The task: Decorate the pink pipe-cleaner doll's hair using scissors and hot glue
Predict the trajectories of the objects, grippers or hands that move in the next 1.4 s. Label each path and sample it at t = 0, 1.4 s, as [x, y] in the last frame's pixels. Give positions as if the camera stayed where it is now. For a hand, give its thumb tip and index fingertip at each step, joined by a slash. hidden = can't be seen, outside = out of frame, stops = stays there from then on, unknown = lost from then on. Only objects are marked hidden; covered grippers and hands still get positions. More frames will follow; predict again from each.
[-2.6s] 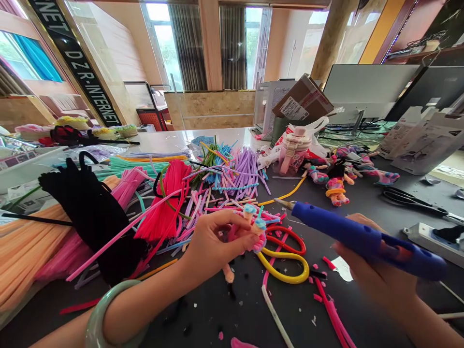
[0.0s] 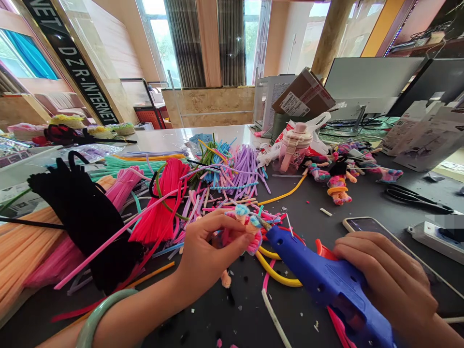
blue hot glue gun: [336, 284] [327, 287]
right hand: [357, 282]/[329, 260] [356, 268]/[326, 263]

